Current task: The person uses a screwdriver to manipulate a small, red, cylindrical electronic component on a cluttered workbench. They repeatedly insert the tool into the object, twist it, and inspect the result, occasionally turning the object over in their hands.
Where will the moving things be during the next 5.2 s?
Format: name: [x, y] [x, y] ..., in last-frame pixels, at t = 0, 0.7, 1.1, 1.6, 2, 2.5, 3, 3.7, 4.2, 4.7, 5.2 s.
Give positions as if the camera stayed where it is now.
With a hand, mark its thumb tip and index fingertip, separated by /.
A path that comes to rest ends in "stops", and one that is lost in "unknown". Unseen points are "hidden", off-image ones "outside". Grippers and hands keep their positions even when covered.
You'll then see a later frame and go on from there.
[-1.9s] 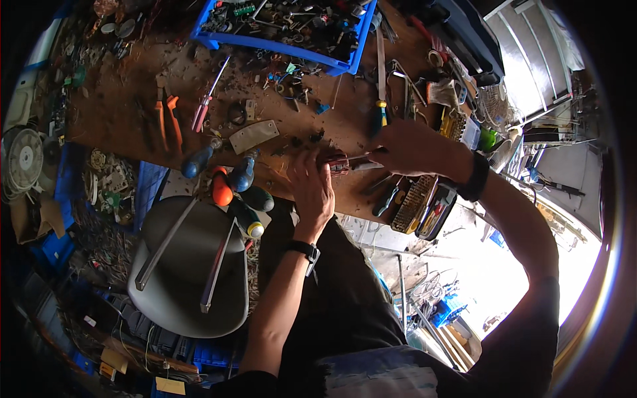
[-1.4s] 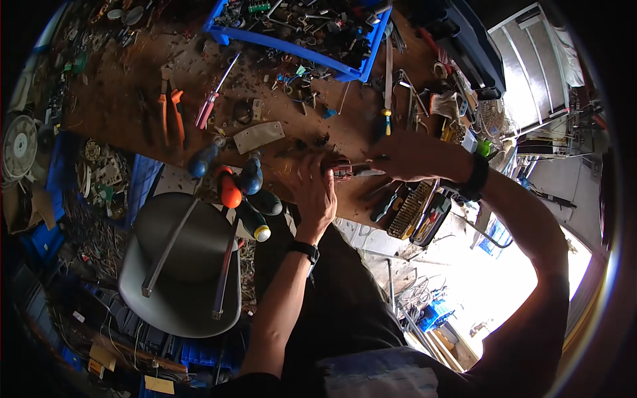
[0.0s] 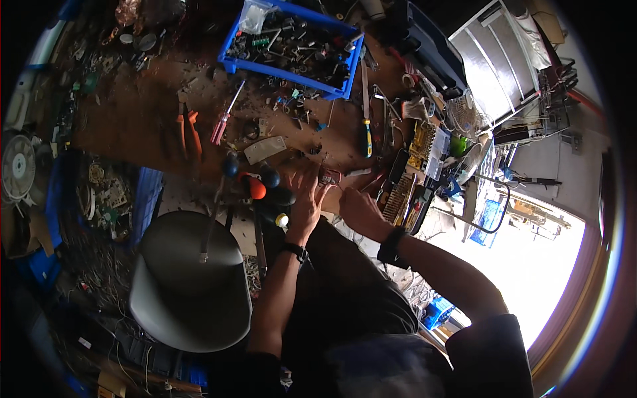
red copper-wound cylindrical component: [329, 177] [330, 177] [334, 175] [333, 177] [333, 182] [326, 182] [323, 174] [324, 175] [328, 187] [328, 193] [328, 203]
screwdriver with dark green handle: [342, 190] [339, 189] [341, 193] [344, 198] [347, 202] [346, 198] [346, 178] [363, 184] [357, 215] [359, 221] [352, 233]
left hand: [327, 186]/[317, 163] [329, 186]/[320, 162] [334, 184]/[320, 162] [334, 183]/[321, 164] [312, 162]/[309, 160] [308, 168]/[308, 167] [311, 170]/[311, 169] [320, 175]/[312, 167] [333, 197]/[322, 172] [327, 194]/[314, 183] [319, 205]/[335, 187]
right hand: [342, 204]/[347, 206] [332, 205]/[336, 204] [335, 173]/[337, 170] [354, 187]/[354, 186] [347, 205]/[349, 206] [344, 198]/[345, 202] [334, 175]/[345, 185] [365, 190]/[365, 186] [356, 220]/[355, 214] [359, 226]/[358, 220] [352, 239]/[352, 232]

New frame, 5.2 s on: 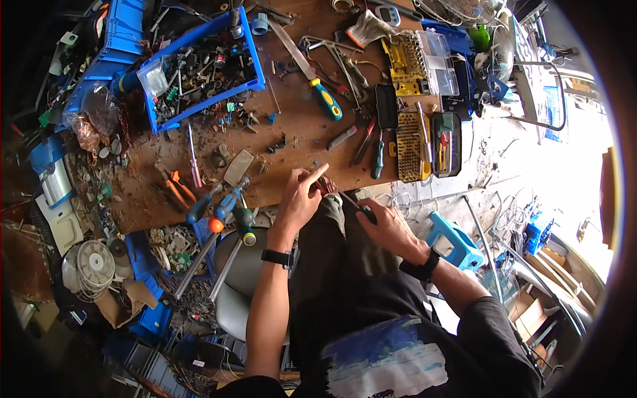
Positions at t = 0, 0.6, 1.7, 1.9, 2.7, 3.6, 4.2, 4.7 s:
red copper-wound cylindrical component: [324, 185] [316, 165] [321, 164] [323, 162] [328, 159] [329, 157] [325, 164] [343, 200]
screwdriver with dark green handle: [360, 208] [354, 196] [352, 177] [349, 176] [330, 160] [307, 147] [373, 163] [356, 176]
left hand: [317, 190]/[325, 166] [312, 176]/[300, 166] [324, 173]/[320, 169] [325, 174]/[321, 168] [332, 169]/[324, 161] [334, 163]/[324, 163] [317, 172]/[320, 169] [349, 208]/[345, 186]
right hand: [359, 216]/[361, 206] [352, 202]/[354, 192] [349, 180]/[353, 174] [347, 177]/[355, 176] [342, 172]/[336, 162] [310, 151]/[313, 138] [355, 186]/[366, 168] [349, 189]/[351, 182]

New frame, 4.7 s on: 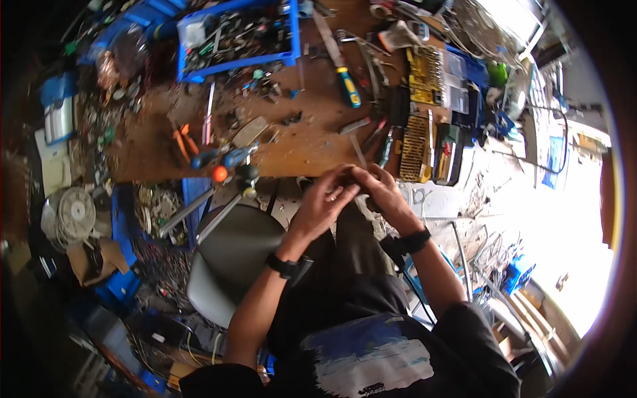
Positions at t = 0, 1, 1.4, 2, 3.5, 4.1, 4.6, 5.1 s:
red copper-wound cylindrical component: [346, 181] [375, 209] [354, 199] [339, 175] [346, 188] [334, 172] [332, 167] [323, 159]
screwdriver with dark green handle: [362, 162] [383, 196] [371, 187] [355, 169] [372, 177] [362, 161] [358, 161] [358, 188]
left hand: [352, 188]/[351, 168] [377, 224]/[365, 201] [355, 210]/[346, 190] [332, 185]/[333, 175] [347, 206]/[332, 171] [331, 185]/[328, 157] [337, 189]/[324, 151] [326, 172]/[311, 153]
right hand: [356, 171]/[356, 169] [389, 188]/[376, 212] [373, 189]/[355, 201] [353, 171]/[342, 184] [357, 206]/[348, 176] [345, 183]/[346, 154] [341, 179]/[340, 161] [360, 198]/[357, 185]

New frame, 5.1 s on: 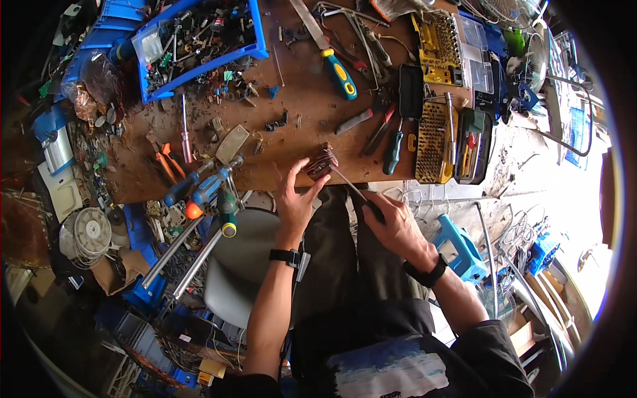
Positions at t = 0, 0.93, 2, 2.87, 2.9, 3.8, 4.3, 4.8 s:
red copper-wound cylindrical component: [320, 164] [330, 157] [327, 150] [341, 155] [341, 155] [355, 158] [354, 165] [353, 158]
screwdriver with dark green handle: [363, 198] [347, 188] [369, 161] [365, 171] [364, 171] [361, 175] [371, 192] [364, 182]
left hand: [326, 179]/[306, 159] [319, 165]/[328, 172] [313, 153]/[304, 153] [348, 159]/[332, 145] [347, 160]/[331, 146] [344, 174]/[336, 167] [343, 175]/[335, 167] [339, 171]/[333, 162]
right hand: [366, 210]/[363, 194] [351, 202]/[350, 183] [361, 164]/[365, 163] [363, 173]/[368, 180] [364, 172]/[368, 178] [370, 190]/[365, 174] [375, 208]/[370, 180] [377, 205]/[376, 174]

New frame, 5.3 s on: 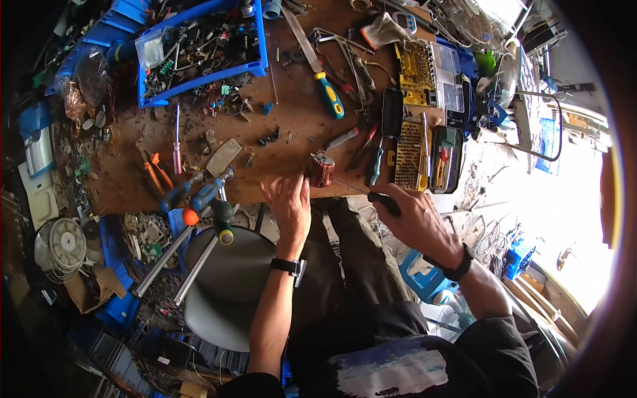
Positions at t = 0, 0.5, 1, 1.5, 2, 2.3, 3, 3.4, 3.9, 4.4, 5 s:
red copper-wound cylindrical component: [320, 170] [323, 170] [324, 170] [327, 170] [332, 170] [333, 167] [338, 176] [331, 171] [326, 168] [328, 173] [320, 166]
screwdriver with dark green handle: [370, 195] [368, 197] [360, 193] [344, 178] [356, 182] [366, 181] [375, 198] [370, 184] [363, 176] [372, 183] [373, 187]
left hand: [308, 181]/[302, 172] [316, 182]/[309, 171] [316, 180]/[312, 173] [319, 180]/[315, 170] [323, 181]/[320, 172] [326, 181]/[321, 168] [331, 188]/[328, 174] [324, 185]/[319, 175] [317, 176]/[314, 173] [320, 180]/[314, 177] [319, 180]/[304, 156]
right hand: [378, 207]/[377, 190] [374, 211]/[375, 192] [368, 205]/[370, 194] [351, 199]/[351, 190] [357, 187]/[365, 183] [367, 191]/[370, 180] [376, 207]/[382, 202] [371, 188]/[373, 180] [368, 180]/[374, 176] [376, 195]/[376, 179] [374, 195]/[376, 180]

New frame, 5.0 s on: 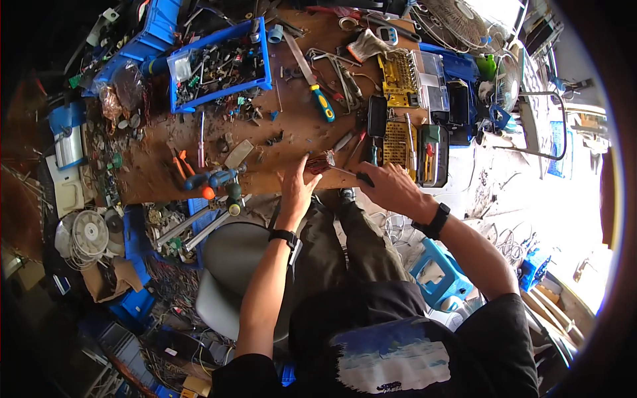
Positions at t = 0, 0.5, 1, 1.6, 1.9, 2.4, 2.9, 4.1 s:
red copper-wound cylindrical component: [320, 163] [323, 163] [325, 163] [328, 161] [330, 161] [324, 164] [342, 196] [359, 195]
screwdriver with dark green handle: [358, 176] [351, 179] [348, 182] [336, 165] [357, 179] [371, 186] [364, 182] [373, 176]
left hand: [320, 176]/[306, 155] [324, 173]/[311, 155] [320, 170]/[313, 156] [325, 170]/[317, 157] [327, 170]/[317, 156] [329, 170]/[317, 156] [344, 206]/[339, 193] [351, 200]/[338, 172]
right hand: [359, 182]/[362, 170] [352, 184]/[355, 178] [347, 184]/[351, 180] [345, 186]/[348, 181] [357, 184]/[358, 175] [363, 198]/[369, 192] [354, 194]/[354, 188] [369, 176]/[346, 176]

